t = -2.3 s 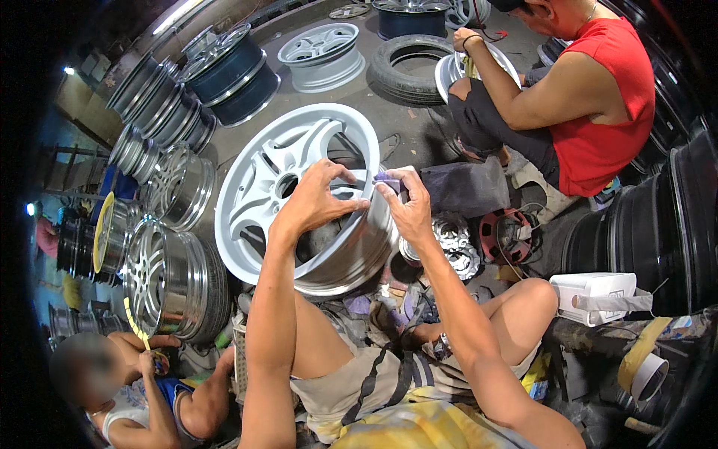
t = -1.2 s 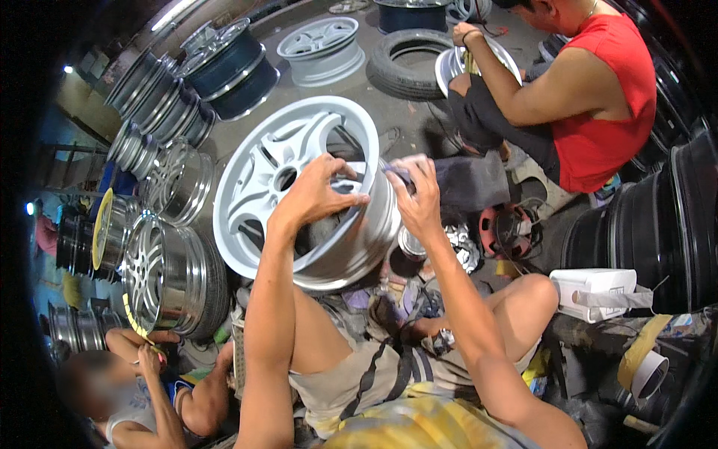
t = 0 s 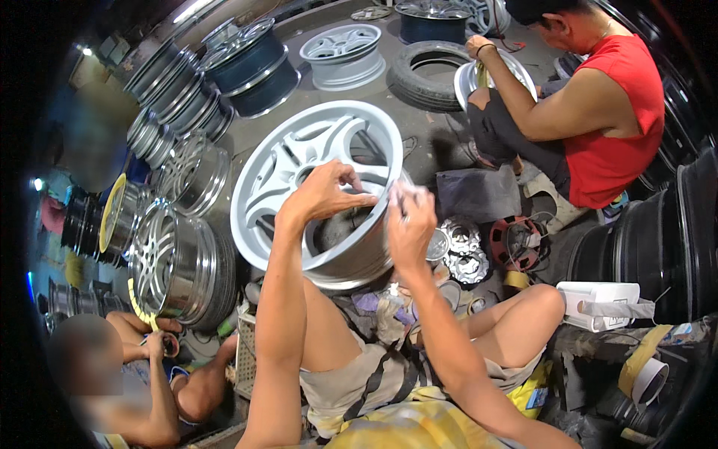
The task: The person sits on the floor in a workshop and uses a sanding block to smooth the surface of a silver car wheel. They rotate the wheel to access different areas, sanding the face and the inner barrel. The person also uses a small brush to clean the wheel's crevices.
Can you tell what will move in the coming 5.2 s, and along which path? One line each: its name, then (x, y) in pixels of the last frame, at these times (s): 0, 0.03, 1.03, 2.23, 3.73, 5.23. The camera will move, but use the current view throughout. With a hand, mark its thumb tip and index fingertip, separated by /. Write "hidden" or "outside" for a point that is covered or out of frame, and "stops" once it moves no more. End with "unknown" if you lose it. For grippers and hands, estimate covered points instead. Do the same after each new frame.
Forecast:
purple sandpaper piece: (402, 186) (402, 185) (426, 192) (454, 172) (435, 219) (416, 186)
left hand: (373, 203)/(352, 190) (375, 208)/(354, 194) (401, 216)/(399, 213) (420, 207)/(416, 199) (393, 180)/(369, 191) (385, 206)/(366, 200)
right hand: (394, 195)/(397, 183) (396, 189)/(399, 177) (415, 181)/(418, 190) (431, 158)/(434, 157) (422, 212)/(425, 217) (408, 186)/(408, 179)

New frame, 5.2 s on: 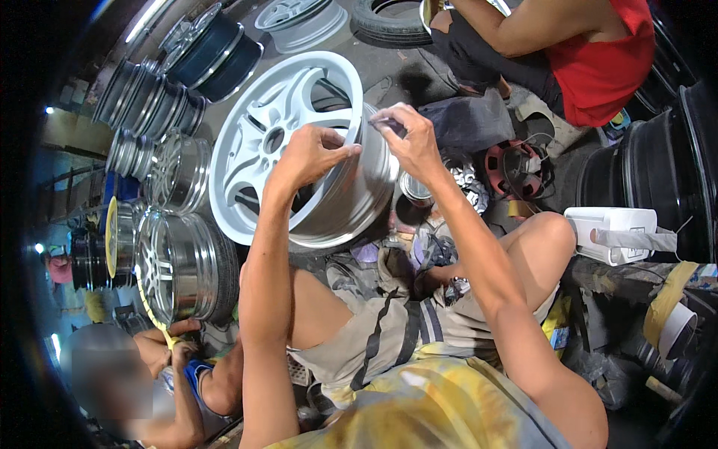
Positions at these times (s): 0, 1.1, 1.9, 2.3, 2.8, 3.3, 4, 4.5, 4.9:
beige rag: (395, 267) (392, 266) (370, 105) (377, 204) (398, 261) (396, 267) (392, 276) stops
round metal can lid: (415, 186) (415, 186) (415, 186) (415, 186) (415, 186) (422, 184) (414, 246) (410, 238) (414, 236)
left hand: (358, 149)/(339, 147) (283, 180)/(277, 180) (285, 167)/(280, 170) (278, 167)/(274, 169) (417, 218)/(415, 202) (414, 191)/(424, 163) (411, 269)/(410, 230) (421, 264)/(420, 210) (426, 259)/(422, 206)
right hand: (378, 122)/(377, 116) (386, 273)/(392, 265) (360, 84)/(364, 92) (353, 200)/(360, 209) (399, 264)/(404, 257) (570, 231)/(563, 230) (538, 262)/(541, 251) (446, 186)/(447, 182) (433, 184)/(433, 181)

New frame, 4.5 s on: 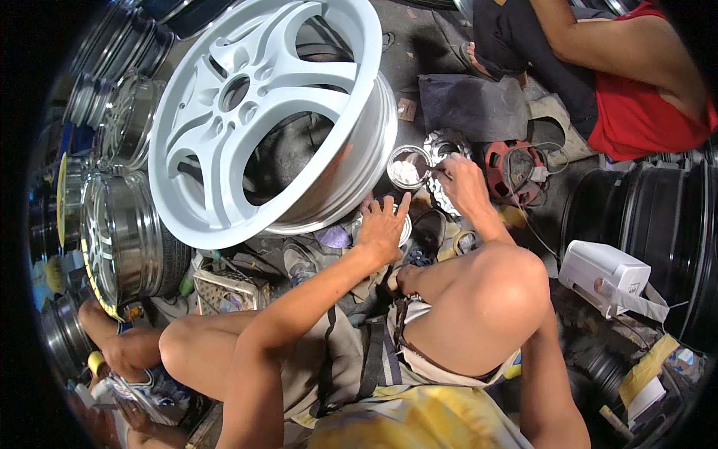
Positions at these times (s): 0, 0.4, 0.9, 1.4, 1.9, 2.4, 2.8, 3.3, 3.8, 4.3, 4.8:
round metal can lid: (389, 227) (395, 224) (404, 211) (418, 164) (417, 158) (417, 167) stops
small metal putty knife: (432, 169) (419, 165) (437, 171) (517, 230) (510, 292) (560, 205) (518, 54) (508, 58) (464, 117) (470, 99) (481, 93)
gold mixing card: hidden hidden hidden hidden hidden (524, 215) (414, 163) (386, 155) (373, 92) (371, 112) (358, 112)
left hand: (397, 257)/(407, 195) (403, 251)/(409, 191) (404, 240)/(398, 180) (424, 190)/(413, 141) (421, 185)/(416, 141) (400, 231)/(395, 227) (334, 154)/(345, 123) (376, 122)/(386, 126) (344, 65)/(360, 66) (348, 81)/(364, 70) (332, 85)/(347, 82)
right hand: (445, 175)/(446, 170) (427, 167)/(427, 163) (444, 170)/(444, 173) (514, 248)/(518, 249) (511, 309)/(519, 288) (555, 217)/(563, 206) (473, 101)/(471, 92) (459, 87)/(477, 87) (483, 127)/(479, 117) (484, 118)/(484, 82) (491, 113)/(489, 80)

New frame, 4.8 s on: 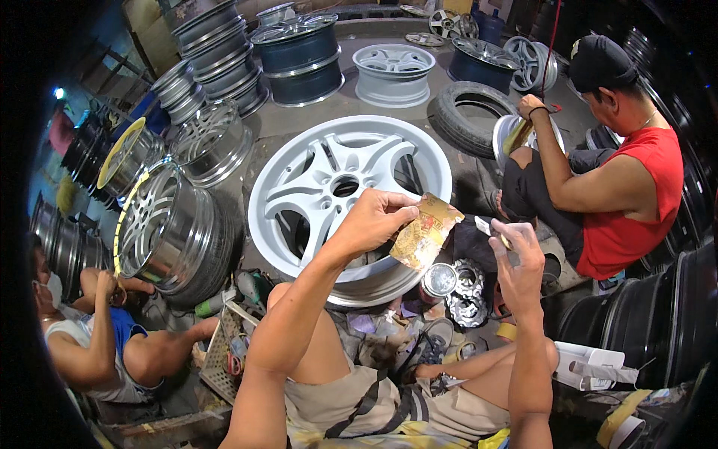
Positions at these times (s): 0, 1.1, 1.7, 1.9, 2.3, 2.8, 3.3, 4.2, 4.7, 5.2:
small metal putty knife: (491, 230) (458, 245) (471, 235) (468, 233) (464, 236) (467, 233) (473, 228) (470, 233) (465, 227) (469, 224)
right hand: (495, 242)/(496, 223) (464, 254)/(462, 242) (480, 248)/(478, 235) (477, 247)/(479, 229) (475, 247)/(477, 230) (477, 246)/(478, 229) (482, 239)/(479, 233) (479, 245)/(479, 224) stops

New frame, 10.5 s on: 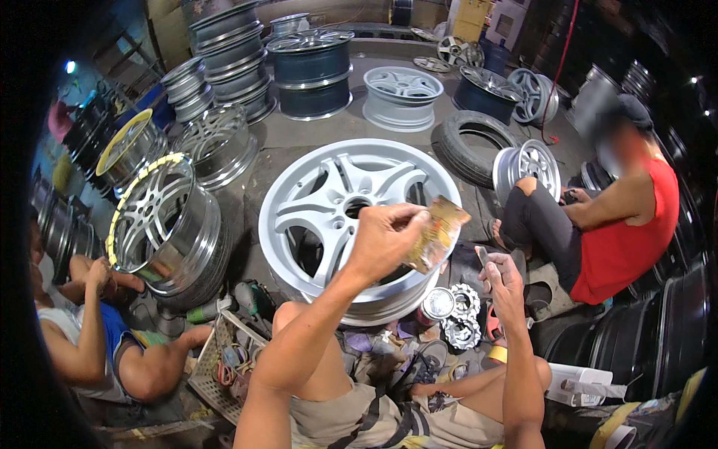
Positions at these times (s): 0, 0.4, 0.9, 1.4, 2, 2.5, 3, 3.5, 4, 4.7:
small metal putty knife: (484, 258) (471, 264) (459, 252) (446, 248) (451, 253) (440, 255) (461, 247) (463, 254) (465, 253) (454, 246)
gold mixing card: (436, 235) (429, 228) (369, 181) (361, 187) (373, 193) (380, 200) (412, 239) (429, 249) (430, 250) (398, 215)
left hand: (424, 219)/(427, 215) (413, 211)/(416, 209) (351, 166)/(353, 162) (347, 172)/(348, 166) (361, 176)/(362, 173) (369, 182)/(368, 181) (407, 219)/(408, 218) (423, 227)/(424, 224) (426, 231)/(429, 228) (391, 196)/(391, 192)
right hand: (490, 264)/(484, 261) (474, 268)/(473, 268) (463, 260)/(459, 252) (440, 258)/(440, 247) (447, 260)/(449, 249) (438, 262)/(438, 250) (470, 261)/(468, 252) (467, 263)/(468, 257) (472, 262)/(472, 257) (460, 254)/(455, 248)

